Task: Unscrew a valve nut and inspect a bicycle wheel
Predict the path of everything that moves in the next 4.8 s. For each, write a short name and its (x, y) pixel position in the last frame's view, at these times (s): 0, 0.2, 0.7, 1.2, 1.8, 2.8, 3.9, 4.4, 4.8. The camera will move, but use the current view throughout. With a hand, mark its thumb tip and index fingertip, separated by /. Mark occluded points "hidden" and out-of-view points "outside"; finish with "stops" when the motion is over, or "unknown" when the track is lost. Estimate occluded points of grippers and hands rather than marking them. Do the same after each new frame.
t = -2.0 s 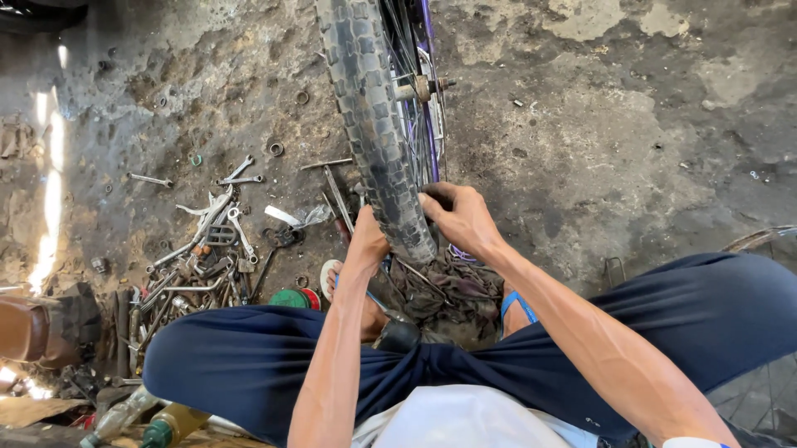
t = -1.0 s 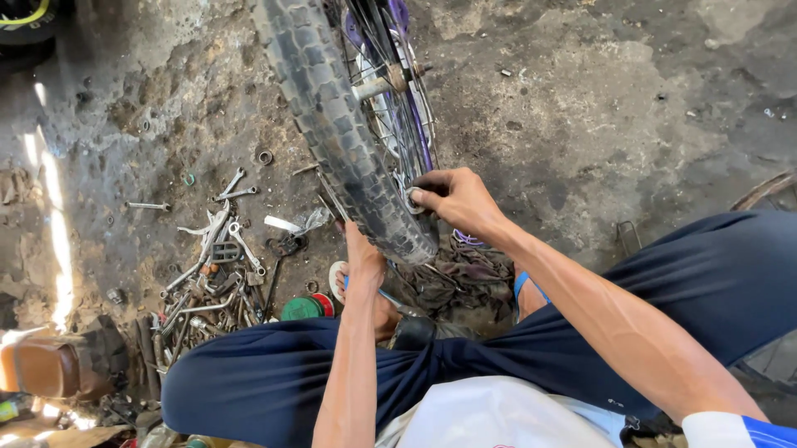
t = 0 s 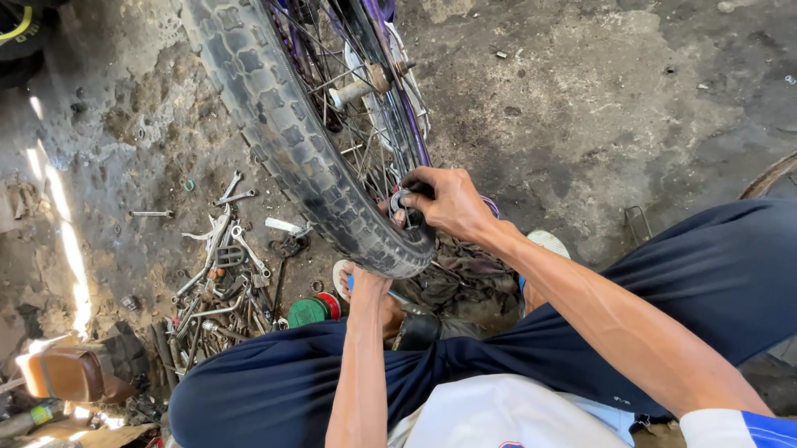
bicycle wheel with knobby tire: (311, 131) (322, 128) (343, 115) (356, 108) (350, 99) (345, 96) (327, 114) (321, 116) (316, 115)
round silver spoke wrench: (401, 202) (399, 202) (408, 193) hidden hidden hidden (407, 167) (402, 188) (399, 195)
left hand: (406, 234)/(399, 223) (412, 219)/(403, 206) (405, 214)/(396, 201) (392, 205)/(387, 193) (386, 197)/(385, 186) (387, 195)/(389, 187) (408, 212)/(405, 208) (404, 230)/(400, 225) (402, 206)/(398, 202)
right hand: (404, 202)/(401, 187) (408, 200)/(403, 190) (409, 201)/(402, 189) (416, 198)/(409, 192) (413, 194)/(408, 198) (412, 189)/(407, 186) (419, 161)/(415, 162) (415, 185)/(412, 181) (412, 197)/(409, 186)

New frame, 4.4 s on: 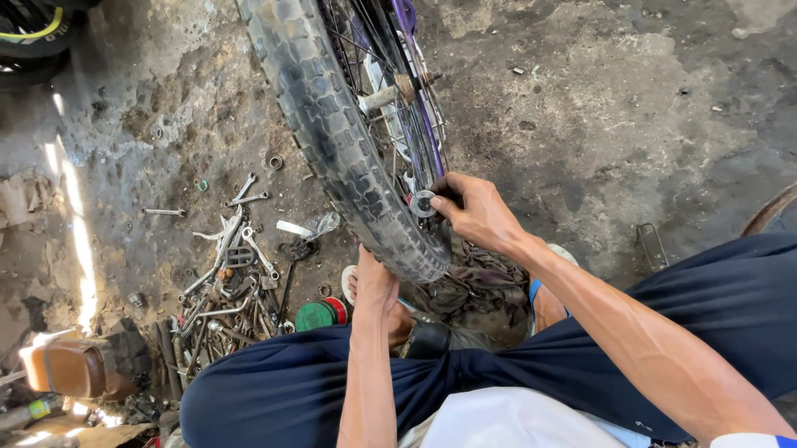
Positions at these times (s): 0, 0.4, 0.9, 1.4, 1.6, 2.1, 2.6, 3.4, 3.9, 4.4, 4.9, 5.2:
bicycle wheel with knobby tire: (345, 131) (340, 130) (357, 123) (367, 122) (376, 120) (374, 121) (370, 125) (376, 121) (370, 125) (358, 130) (358, 125) (344, 131)
round silver spoke wrench: (423, 204) (421, 211) (430, 208) (431, 200) hidden hidden hidden hidden hidden (426, 206) (444, 177) (430, 197)
left hand: (421, 245)/(417, 239) (421, 221)/(416, 216) (420, 219)/(416, 214) (425, 218)/(420, 214) (425, 222)/(422, 217) (428, 225)/(424, 220) (429, 224)/(424, 218) (430, 224)/(424, 218) (424, 225)/(421, 221) (428, 229)/(423, 223) (401, 256)/(394, 245) (379, 272)/(373, 259)
right hand: (437, 202)/(433, 198) (433, 213)/(430, 202) (438, 205)/(424, 195) (433, 200)/(425, 191) (428, 196)/(425, 186) (434, 199)/(425, 187) (436, 200)/(423, 189) (438, 209)/(431, 196) (425, 201)/(422, 191) (424, 208)/(424, 193) (452, 170)/(456, 160) (434, 191)/(437, 178)

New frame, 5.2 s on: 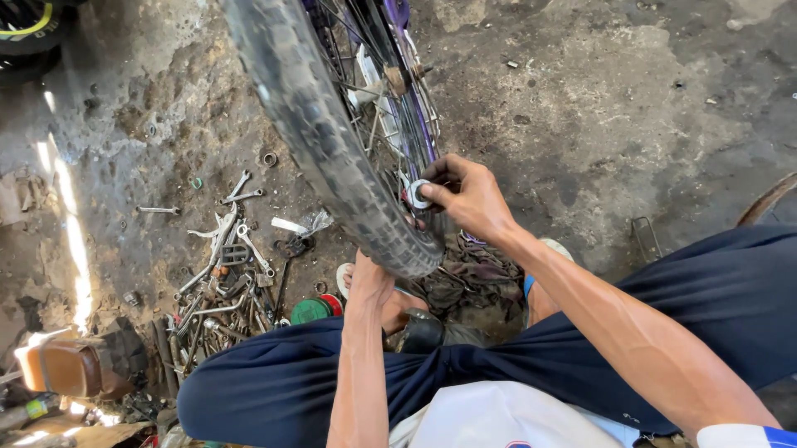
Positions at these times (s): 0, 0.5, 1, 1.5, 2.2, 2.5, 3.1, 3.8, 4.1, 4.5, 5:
bicycle wheel with knobby tire: (334, 127) (324, 134) (314, 133) (325, 137) (362, 124) (365, 124) (360, 128) (355, 132) (350, 126) (354, 132) (351, 139)
round silver spoke wrench: (421, 194) (415, 203) (405, 212) (406, 218) hidden hidden hidden hidden hidden hidden hidden
left hand: (373, 269)/(367, 256) (352, 287)/(344, 268) (347, 294)/(336, 272) (408, 228)/(392, 206) (411, 222)/(410, 221) (424, 228)/(417, 224) (416, 234)/(409, 230) (413, 228)/(408, 227) (415, 230)/(412, 231) (410, 239)/(408, 242) (409, 234)/(399, 223)
right hand: (424, 187)/(427, 174) (418, 199)/(420, 186) (411, 212)/(409, 196) (406, 215)/(408, 205) (420, 212)/(419, 199) (413, 214)/(411, 211) (426, 214)/(419, 203) (425, 216)/(420, 201) (421, 213)/(409, 208) (417, 222)/(406, 216) (418, 214)/(408, 200)

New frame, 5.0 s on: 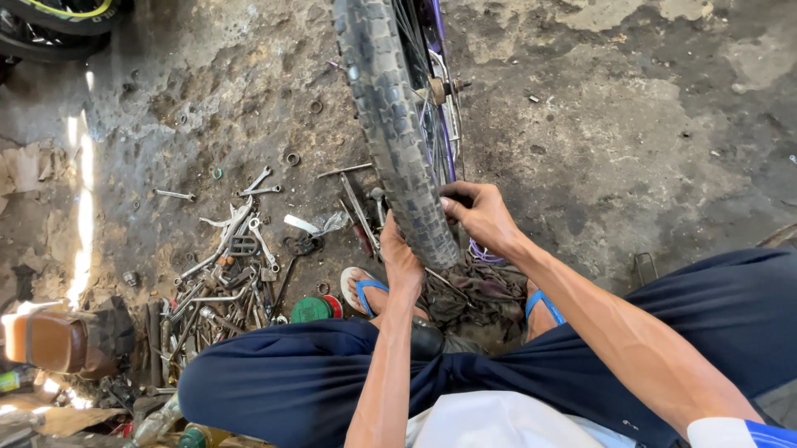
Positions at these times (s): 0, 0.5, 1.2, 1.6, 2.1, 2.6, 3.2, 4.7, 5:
bicycle wheel with knobby tire: (397, 124) (386, 125) (378, 130) (379, 126) (388, 123) (387, 123) (383, 128) (355, 131) (374, 130)
round silver spoke wrench: hidden (449, 194) (439, 209) (442, 204) (448, 210) (448, 204) (445, 207) (427, 206) (435, 202)
left hand: (437, 216)/(427, 208) (438, 228)/(433, 216) (436, 224)/(425, 207) (437, 226)/(422, 206) (430, 217)/(424, 202) (434, 231)/(421, 221) (421, 231)/(406, 201) (403, 229)/(403, 206) (402, 223)/(405, 202)
right hand: (444, 204)/(436, 191) (460, 187)/(454, 180) (446, 208)/(446, 197) (448, 203)/(446, 197) (454, 203)/(443, 197) (451, 191)/(444, 190) (456, 199)/(447, 191) (433, 203)/(434, 193) (438, 198)/(435, 190)

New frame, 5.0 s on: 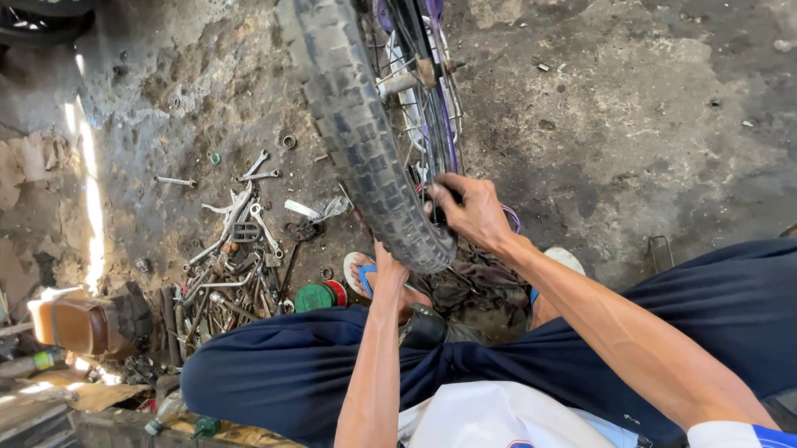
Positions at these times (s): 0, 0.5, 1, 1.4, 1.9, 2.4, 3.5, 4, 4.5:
bicycle wheel with knobby tire: (364, 122) (372, 126) (363, 126) (378, 129) (377, 130) (368, 126) (381, 130) (398, 127) (386, 125)
round silver spoke wrench: (430, 199) (431, 197) (423, 199) (434, 196) (435, 199) (438, 175) (442, 196) stops
left hand: (398, 219)/(400, 197) (395, 220)/(399, 201) (393, 213)/(398, 194) (339, 272)/(346, 254) (330, 297)/(338, 279) (337, 297)/(345, 281) (405, 223)/(412, 216) (425, 215)/(428, 204) (418, 217)/(424, 205)
right hand: (433, 194)/(430, 186) (429, 198)/(425, 185) (428, 199)/(427, 187) (436, 191)/(436, 194) (440, 199)/(430, 188) (445, 172)/(441, 163) (445, 201)/(444, 189) (452, 201)/(439, 187) (436, 203)/(433, 183)

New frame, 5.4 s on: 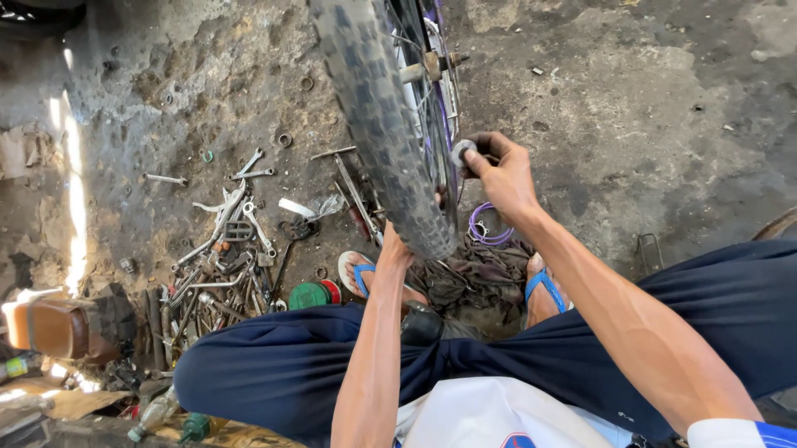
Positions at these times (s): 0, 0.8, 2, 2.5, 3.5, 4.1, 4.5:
bicycle wheel with knobby tire: (382, 115) (356, 114) (380, 122) (388, 123) (376, 124) (371, 124) (396, 123)
round silver spoke wrench: (463, 154) (428, 195) (437, 204) (438, 201) (440, 194) (452, 176) (445, 185)
left hand: (384, 236)/(389, 226) (359, 271)/(361, 259) (415, 219)/(421, 221) (428, 221)/(427, 213) (403, 215)/(415, 202) (411, 219)/(419, 209) (441, 217)/(439, 211)
right hand: (468, 153)/(467, 139) (429, 201)/(429, 178) (431, 206)/(424, 194) (441, 203)/(430, 198) (445, 198)/(429, 194) (448, 186)/(461, 178) (444, 191)/(446, 176)

